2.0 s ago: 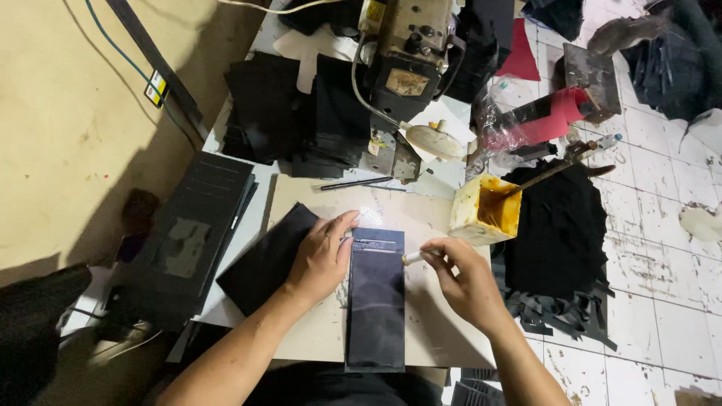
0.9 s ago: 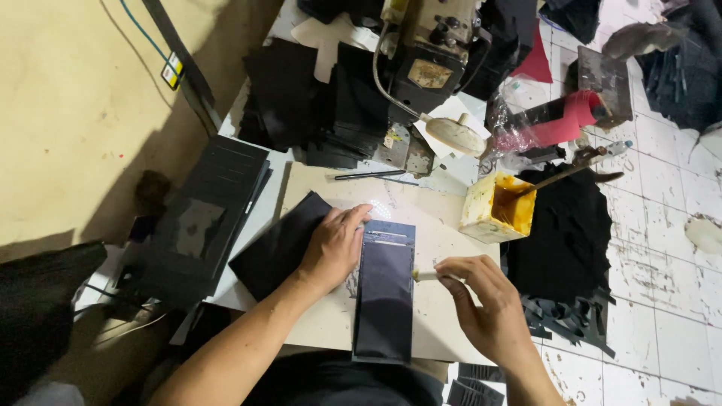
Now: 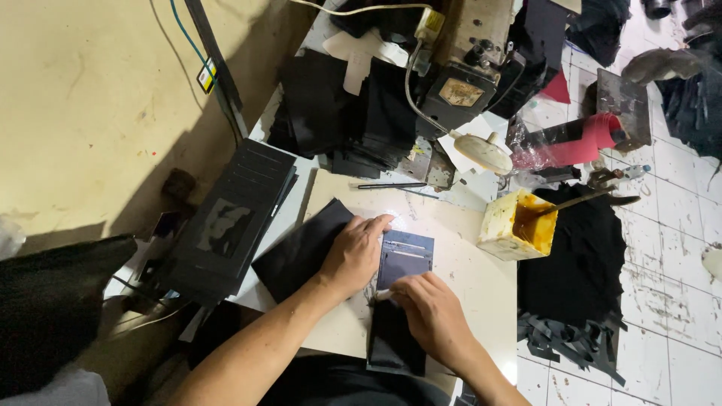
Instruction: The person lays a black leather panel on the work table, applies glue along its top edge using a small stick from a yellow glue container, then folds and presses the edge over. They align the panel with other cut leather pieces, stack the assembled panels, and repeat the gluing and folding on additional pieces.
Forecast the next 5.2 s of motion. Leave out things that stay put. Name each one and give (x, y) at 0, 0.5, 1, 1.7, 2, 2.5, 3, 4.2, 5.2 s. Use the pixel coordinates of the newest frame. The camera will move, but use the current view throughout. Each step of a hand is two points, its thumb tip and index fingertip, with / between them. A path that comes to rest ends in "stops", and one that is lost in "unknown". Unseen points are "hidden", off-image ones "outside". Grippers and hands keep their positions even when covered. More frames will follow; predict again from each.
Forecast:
small white glue stick: (389, 293) (459, 228) (450, 224) (455, 221) stops
black leather card-slot panel with lining: (399, 303) (400, 305) (404, 312) stops
left hand: (374, 235)/(389, 216) (387, 243)/(398, 221) (398, 256)/(411, 234) (387, 322)/(408, 287) (403, 287)/(390, 290) (398, 278)/(382, 287) (398, 274)/(383, 284) (405, 287)/(399, 257) (416, 285)/(412, 260)
right hand: (399, 298)/(391, 290) (466, 253)/(464, 231) (438, 269)/(445, 236) (430, 316)/(427, 318) (456, 284)/(435, 294) (426, 277)/(437, 283) (428, 272)/(446, 259) (432, 270)/(459, 239) (422, 261)/(443, 224)

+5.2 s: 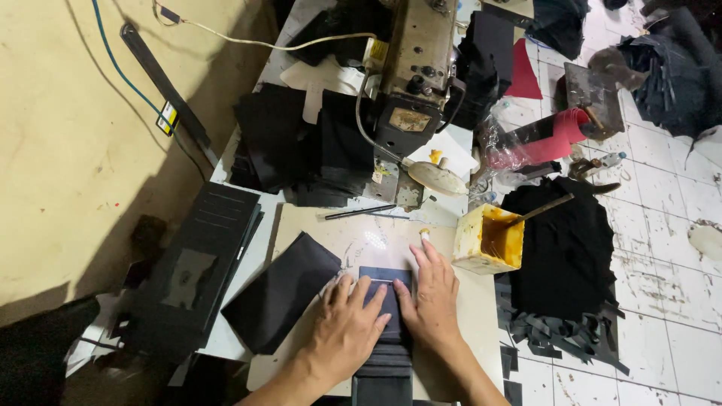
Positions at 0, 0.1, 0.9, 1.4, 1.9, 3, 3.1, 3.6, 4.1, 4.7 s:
black leather card-slot panel with lining: (385, 338) (383, 338) (380, 346) (379, 343) (382, 337) (379, 338) (381, 337) (357, 344) (354, 353) (365, 365)
left hand: (389, 313)/(384, 287) (383, 311)/(378, 286) (336, 300)/(352, 280) (341, 299)/(355, 284) (362, 311)/(367, 278) outside/(411, 353) outside/(411, 360) (374, 367)/(368, 314) (326, 325)/(309, 285) (340, 337)/(339, 307)
right hand: (396, 285)/(414, 246) (412, 283)/(426, 248) (392, 288)/(413, 253) (351, 309)/(366, 260) (406, 285)/(419, 243) (404, 289)/(410, 252) (405, 289)/(410, 252) (388, 299)/(392, 256) (331, 309)/(342, 260) (372, 308)/(373, 266)

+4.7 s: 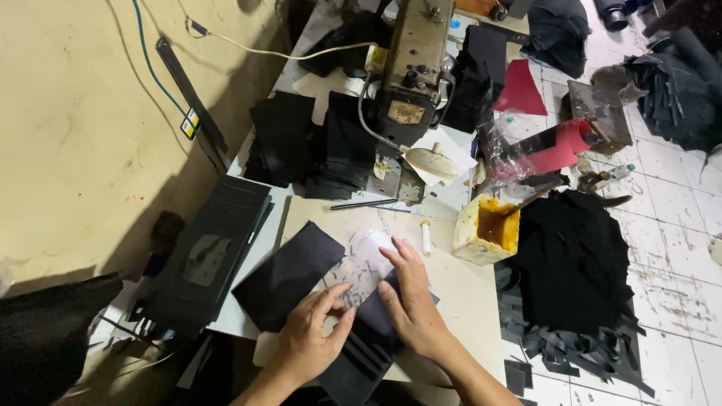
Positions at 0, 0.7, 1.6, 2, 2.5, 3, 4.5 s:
left hand: (351, 313)/(349, 285) (362, 320)/(362, 300) (360, 320)/(361, 304) (360, 320)/(361, 303) (360, 319)/(361, 303) (361, 314)/(363, 287) (386, 318)/(365, 282)
right hand: (380, 286)/(380, 249) (478, 261)/(436, 258) (441, 269)/(414, 271) (436, 271)/(412, 274) (435, 273)/(413, 274) (437, 269)/(413, 270) (423, 253)/(436, 242)

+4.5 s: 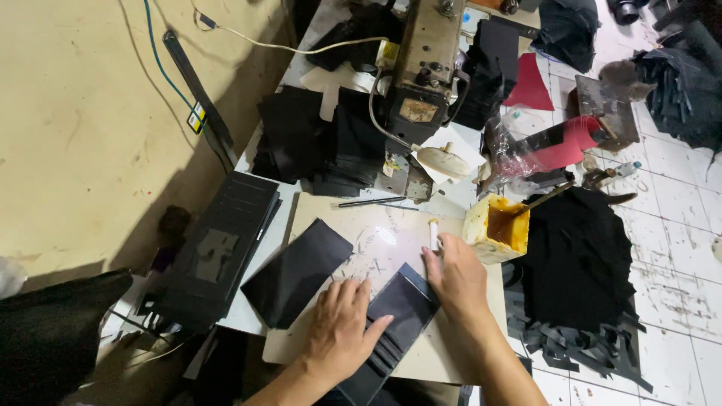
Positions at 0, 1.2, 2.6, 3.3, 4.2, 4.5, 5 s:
small white glue stick: (434, 236) (504, 212) (413, 278) (415, 309) (411, 323) (482, 273) (504, 217)
black leather card-slot panel with lining: (382, 333) (347, 315) (357, 304) (356, 304) (352, 303) (354, 318) (377, 309)
left hand: (389, 316)/(368, 280) (365, 291)/(384, 262) (383, 308)/(384, 283) (384, 309)/(385, 282) (382, 307)/(383, 270) (377, 303)/(373, 294) (369, 278)/(364, 237)
right hand: (426, 251)/(439, 239) (510, 216)/(507, 202) (421, 287)/(414, 268) (420, 315)/(414, 304) (413, 330)/(409, 318) (498, 280)/(497, 267) (507, 219)/(504, 209)

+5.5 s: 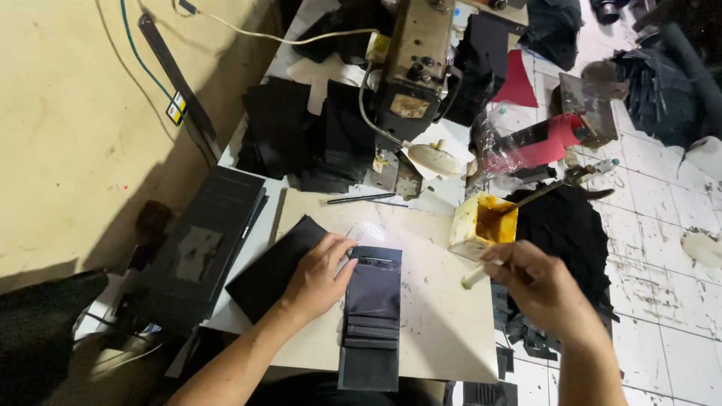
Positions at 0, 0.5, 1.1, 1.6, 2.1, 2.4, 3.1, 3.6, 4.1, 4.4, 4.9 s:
small white glue stick: (478, 274) (411, 267) (412, 306) (371, 274) (362, 292) (417, 270) (397, 263) (398, 265) (426, 251) (418, 217) (414, 222)
right hand: (492, 271)/(486, 262) (414, 268)/(412, 257) (415, 309)/(410, 296) (378, 279)/(371, 266) (368, 295)/(360, 286) (423, 274)/(423, 262) (401, 268)/(400, 254) (402, 268)/(399, 257) (430, 263)/(428, 247) (412, 244)/(411, 221) (406, 246)/(406, 227)

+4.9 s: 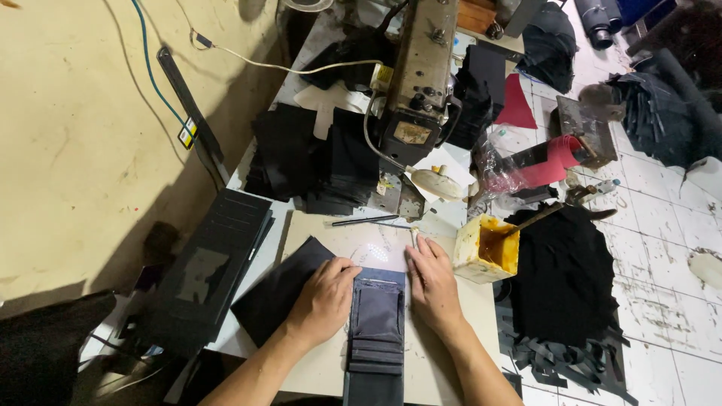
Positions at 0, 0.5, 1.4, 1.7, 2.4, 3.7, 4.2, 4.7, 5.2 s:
black lining sheet: (282, 288) (282, 288) (282, 288) (282, 288) (282, 288) (282, 288) (284, 288) (284, 280) (262, 291)
left hand: (349, 282)/(356, 270) (348, 286)/(358, 272) (314, 299)/(312, 275) (323, 303)/(321, 279) (322, 309)/(320, 286) (308, 293)/(302, 277) (303, 285)/(304, 281) (264, 255)/(264, 247) (239, 259)/(246, 254)
right hand: (409, 264)/(408, 245) (414, 259)/(416, 249) (414, 267)/(415, 258) (413, 266)/(415, 259) (415, 268)/(416, 263) (404, 270)/(405, 263) (404, 271)/(404, 265) (397, 278)/(394, 270) (313, 287)/(297, 242)

